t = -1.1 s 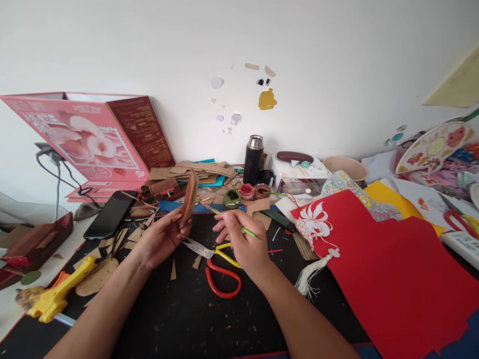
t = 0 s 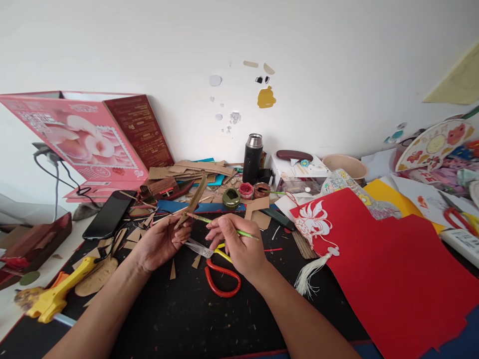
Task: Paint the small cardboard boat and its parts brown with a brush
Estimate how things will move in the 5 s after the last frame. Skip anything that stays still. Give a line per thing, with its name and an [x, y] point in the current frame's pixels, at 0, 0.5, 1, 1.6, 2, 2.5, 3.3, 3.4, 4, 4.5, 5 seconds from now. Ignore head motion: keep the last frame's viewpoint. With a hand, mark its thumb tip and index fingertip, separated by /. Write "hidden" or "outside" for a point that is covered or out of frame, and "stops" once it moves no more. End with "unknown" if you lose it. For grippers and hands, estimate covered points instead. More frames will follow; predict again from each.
green paintbrush: [222, 225] [223, 226] [223, 226] [223, 225] [229, 220] [223, 224] [216, 228] [218, 227] [216, 228] [212, 232] [211, 235]
right hand: [220, 216]/[206, 230] [220, 216]/[205, 229] [220, 216]/[206, 229] [221, 214]/[207, 229] [226, 210]/[213, 222] [220, 215]/[207, 229] [213, 222]/[201, 235] [216, 219]/[203, 232] [212, 221]/[200, 235] [209, 225]/[197, 240] [206, 228]/[196, 243]

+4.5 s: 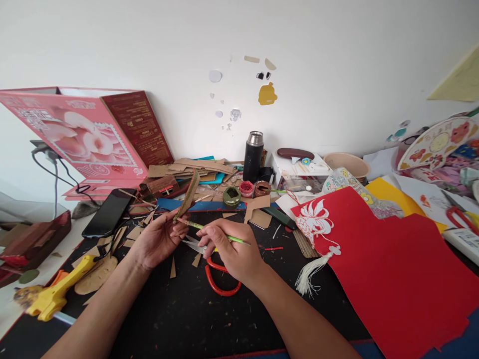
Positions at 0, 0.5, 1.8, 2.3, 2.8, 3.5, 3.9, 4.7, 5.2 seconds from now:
green paintbrush: [212, 231] [212, 234] [225, 221] [226, 220] [224, 222] [224, 223] [220, 227] [230, 217] [224, 223]
right hand: [209, 224]/[197, 239] [206, 227]/[196, 242] [222, 213]/[209, 225] [223, 213]/[209, 224] [222, 213]/[208, 227] [221, 213]/[209, 227] [218, 217]/[205, 232] [229, 208]/[214, 218] [221, 215]/[208, 228]

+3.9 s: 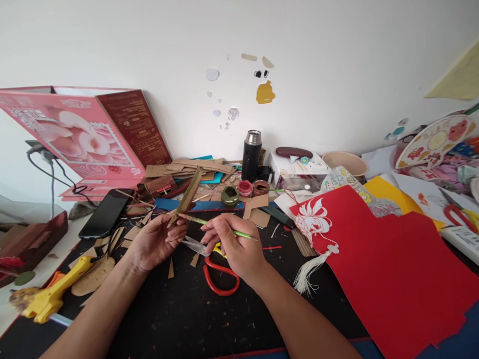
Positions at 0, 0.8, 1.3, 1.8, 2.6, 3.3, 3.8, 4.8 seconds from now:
green paintbrush: [217, 226] [228, 217] [221, 222] [217, 223] [219, 218] [215, 222] [213, 224] [213, 226]
right hand: [215, 216]/[202, 232] [226, 207]/[212, 218] [218, 214]/[206, 228] [216, 214]/[204, 229] [225, 201]/[211, 220] [219, 205]/[206, 226] [217, 207]/[205, 227] [212, 211]/[201, 230]

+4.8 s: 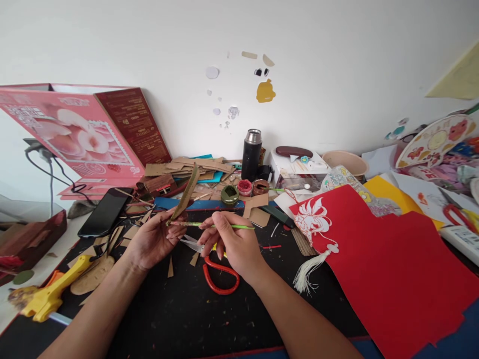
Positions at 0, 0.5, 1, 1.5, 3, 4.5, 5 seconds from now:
green paintbrush: [213, 225] [211, 227] [211, 227] [214, 224] [212, 227] [225, 216] [225, 216]
right hand: [212, 210]/[201, 229] [211, 211]/[201, 230] [211, 212]/[199, 231] [216, 209]/[203, 228] [212, 211]/[201, 230] [229, 201]/[213, 218] [228, 201]/[213, 216]

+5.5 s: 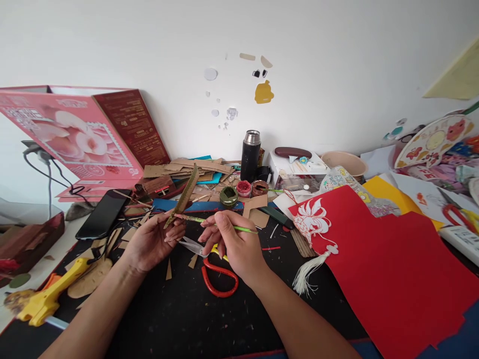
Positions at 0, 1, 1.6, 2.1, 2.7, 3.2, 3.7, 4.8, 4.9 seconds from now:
small brown cardboard boat: [184, 197] [184, 196] [184, 197] [184, 198] [185, 197] [185, 198] [186, 199] [190, 216] [190, 216]
green paintbrush: [215, 223] [212, 227] [214, 226] [217, 223] [216, 223] [223, 219] [225, 217] [252, 212] [254, 212]
left hand: [174, 216]/[168, 217] [174, 216]/[167, 216] [174, 216]/[166, 216] [175, 215]/[167, 215] [174, 216]/[168, 216] [175, 217]/[172, 216] [175, 217]/[172, 219] [182, 221]/[181, 209] [180, 223]/[180, 212]
right hand: [217, 210]/[204, 228] [212, 212]/[200, 230] [213, 211]/[201, 229] [218, 209]/[204, 226] [218, 208]/[204, 226] [224, 204]/[211, 219] [229, 202]/[213, 217] [245, 192]/[226, 207] [246, 191]/[227, 207]

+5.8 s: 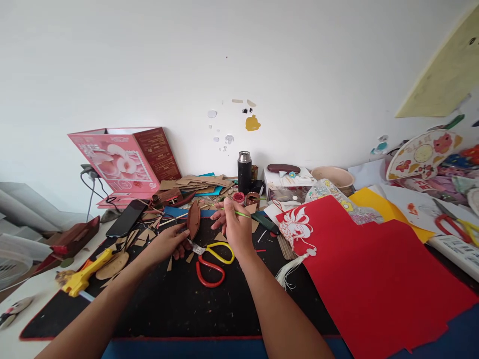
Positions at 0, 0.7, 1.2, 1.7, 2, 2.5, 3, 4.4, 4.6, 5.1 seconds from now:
left hand: [197, 232]/[196, 228] [185, 224]/[185, 214] [188, 225]/[189, 214] [187, 222]/[187, 212] [173, 218]/[172, 215] [177, 223]/[177, 214] [195, 225]/[199, 215] [195, 226]/[192, 219] stops

